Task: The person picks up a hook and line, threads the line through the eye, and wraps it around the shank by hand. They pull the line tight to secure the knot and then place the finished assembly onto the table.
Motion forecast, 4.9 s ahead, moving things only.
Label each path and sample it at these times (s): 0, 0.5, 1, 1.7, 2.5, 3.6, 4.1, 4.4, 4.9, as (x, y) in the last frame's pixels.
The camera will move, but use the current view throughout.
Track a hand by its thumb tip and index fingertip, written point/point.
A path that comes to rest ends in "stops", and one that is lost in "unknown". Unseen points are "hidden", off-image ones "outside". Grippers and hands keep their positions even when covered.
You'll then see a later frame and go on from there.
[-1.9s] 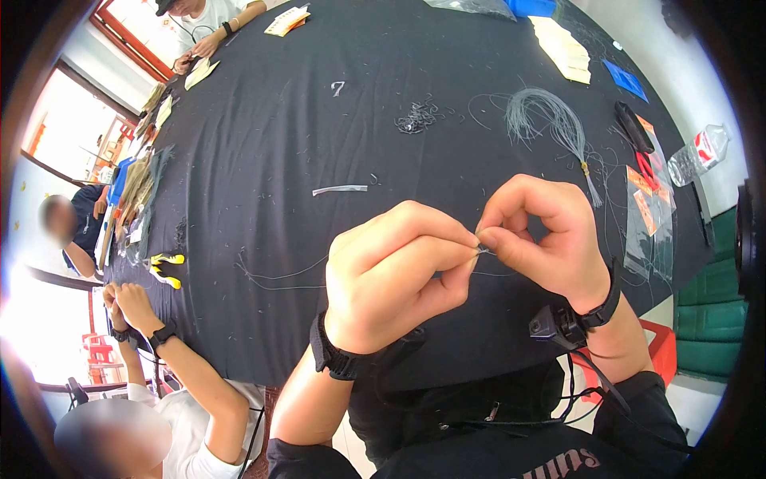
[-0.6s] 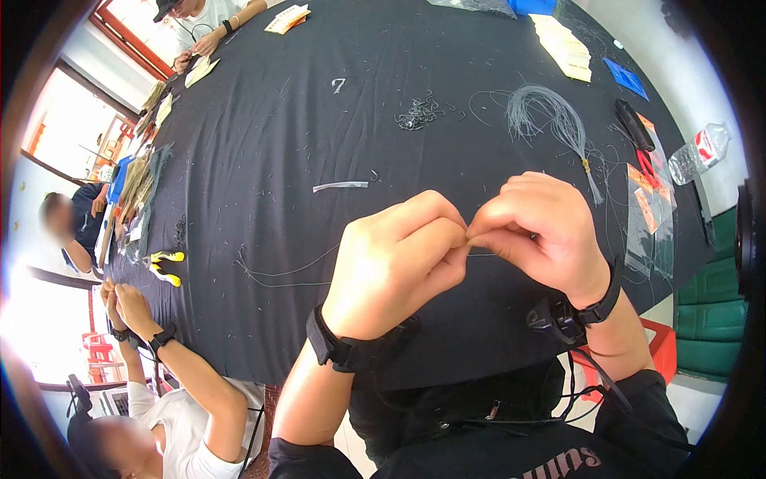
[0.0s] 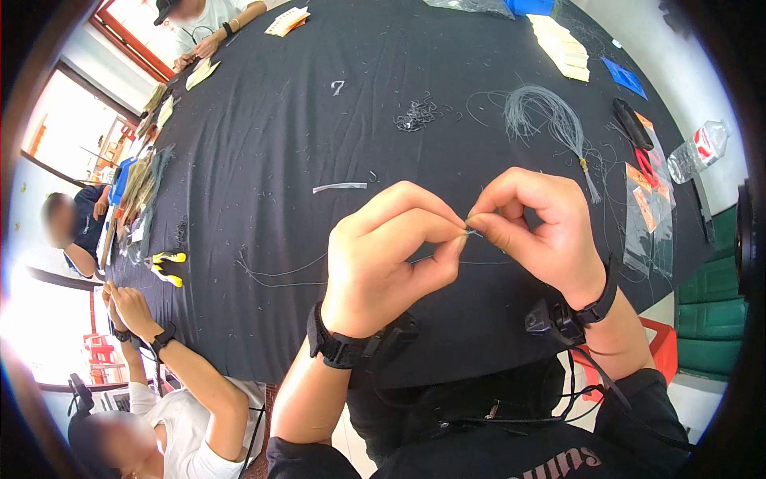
small dark fishing hook: (468, 230) (470, 230) (471, 230) (467, 220) (461, 209) (472, 218) (477, 223) (471, 224) (462, 217)
thin gray fishing line strand: (302, 268) (305, 266) (305, 267) (305, 268) (300, 270) (303, 267) (305, 267) (305, 267) (499, 192)
left hand: (448, 235)/(450, 235) (439, 230)/(440, 226) (454, 240)/(458, 235) (445, 238)/(448, 231) (440, 215)/(441, 222) (462, 220)/(463, 226) (475, 230)/(473, 233) (469, 227)/(467, 236) (451, 218)/(457, 234)
right hand: (475, 219)/(484, 214) (469, 237)/(480, 230) (476, 217)/(489, 211) (472, 232)/(479, 223) (472, 218)/(484, 215) (474, 224)/(491, 199) (487, 216)/(498, 212) (498, 209)/(508, 204) (590, 109)/(579, 119)

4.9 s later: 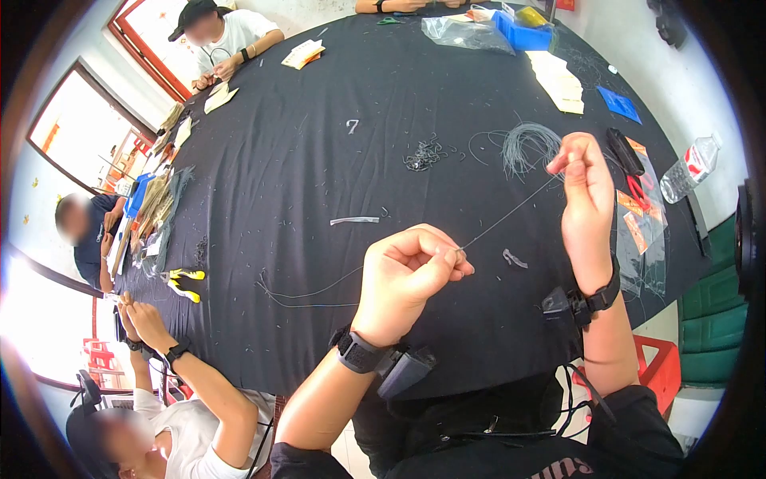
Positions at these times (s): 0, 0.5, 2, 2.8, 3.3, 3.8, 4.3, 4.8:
small dark fishing hook: (460, 249) (455, 249) (438, 232) (454, 234) (455, 234) (454, 234) (457, 233) (465, 236)
thin gray fishing line strand: (491, 228) (505, 223) (448, 224) (333, 285) stops
left hand: (450, 250)/(455, 263) (448, 250)/(451, 262) (428, 234)/(440, 234) (441, 237)/(452, 236) (438, 237)/(453, 237) (441, 237)/(451, 235) (447, 241)/(453, 244) (455, 249)/(456, 242)
right hand: (571, 150)/(562, 160) (629, 137)/(615, 131) (473, 240)/(481, 220) (470, 248)/(476, 237) (467, 251)/(475, 239) (467, 252)/(474, 240) (462, 254)/(468, 245) (466, 255)/(465, 252)

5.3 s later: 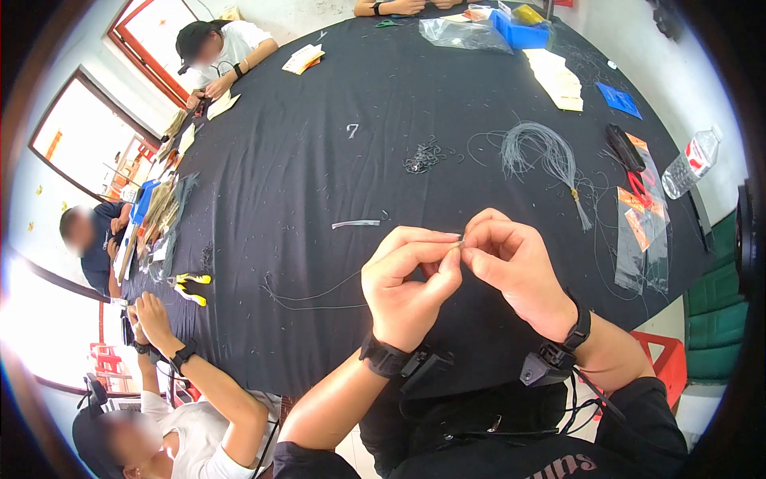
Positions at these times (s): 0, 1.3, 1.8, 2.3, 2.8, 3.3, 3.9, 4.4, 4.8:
small dark fishing hook: (461, 238) (458, 237) (463, 240) (468, 246) (469, 251) (472, 252) (472, 254) (485, 262) (475, 254)
left hand: (454, 251)/(453, 248) (450, 249)/(453, 243) (450, 250)/(457, 251) (456, 254)/(459, 256) (457, 257)/(458, 264) (459, 258)/(459, 266) (462, 259)/(460, 270) (470, 264)/(472, 270) (462, 258)/(459, 267)
right hand: (462, 258)/(462, 256) (461, 255)/(464, 257) (474, 231)/(461, 234) (469, 237)/(474, 241) (472, 236)/(481, 241) (475, 232)/(485, 240) (480, 228)/(489, 237) (497, 206)/(503, 218) (504, 208)/(508, 215)

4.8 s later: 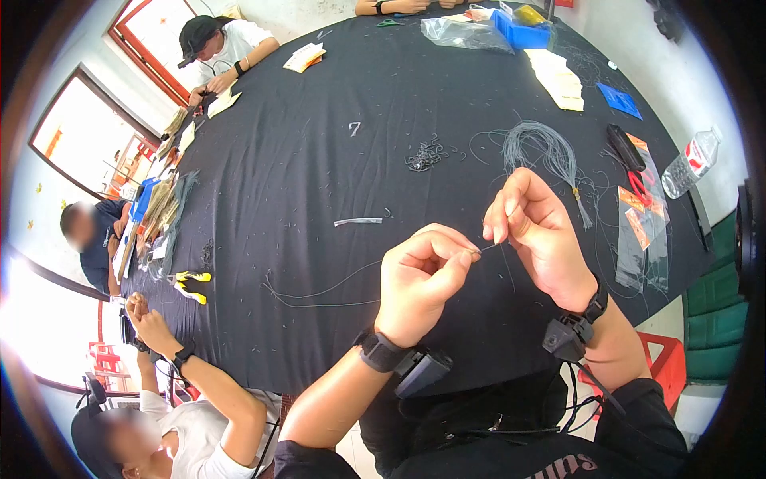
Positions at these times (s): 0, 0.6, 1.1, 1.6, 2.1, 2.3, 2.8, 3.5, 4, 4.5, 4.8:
small dark fishing hook: (479, 250) (469, 252) (468, 238) (475, 242) (468, 241) (472, 242) (469, 241) (471, 243) (471, 244) stops
left hand: (466, 254)/(463, 263) (458, 256)/(454, 265) (454, 251)/(453, 250) (460, 254)/(465, 244) (450, 238)/(460, 230) (457, 243)/(466, 251) (458, 242)/(464, 252) (463, 252)/(461, 253) (461, 251)/(457, 248) stops
right hand: (507, 205)/(512, 212) (504, 197)/(501, 199) (481, 237)/(481, 224) (478, 243)/(489, 238) (478, 241)/(487, 234) (477, 241)/(483, 235) (476, 242)/(478, 237) (478, 248)/(480, 245) (479, 245)/(479, 247) stops

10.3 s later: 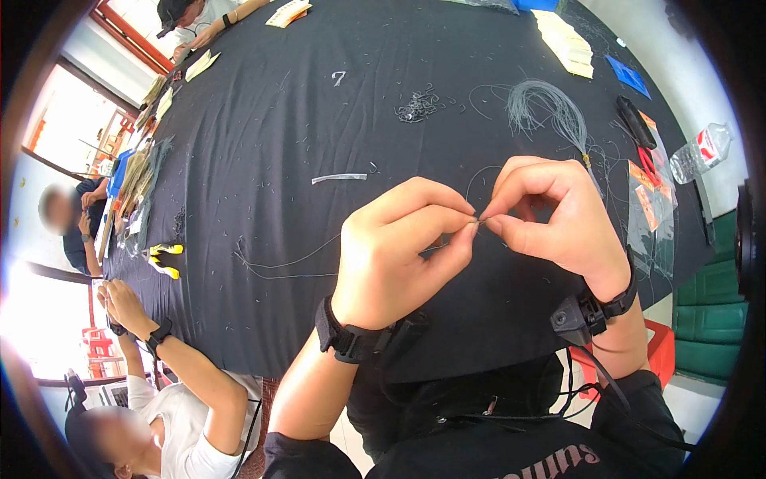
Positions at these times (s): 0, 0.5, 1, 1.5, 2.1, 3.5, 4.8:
small dark fishing hook: (478, 219) (478, 221) (478, 223) (484, 229) (486, 231) (490, 239) (483, 211)
left hand: (461, 224)/(464, 219) (460, 225)/(461, 223) (463, 231)/(459, 230) (460, 238)/(469, 229) (458, 241)/(469, 229) (460, 252)/(473, 239) (464, 222)/(466, 218)
right hand: (494, 227)/(492, 219) (494, 228)/(491, 217) (493, 230)/(494, 221) (490, 223)/(495, 236) (495, 223)/(488, 235) (501, 237)/(500, 245) (491, 204)/(483, 200)

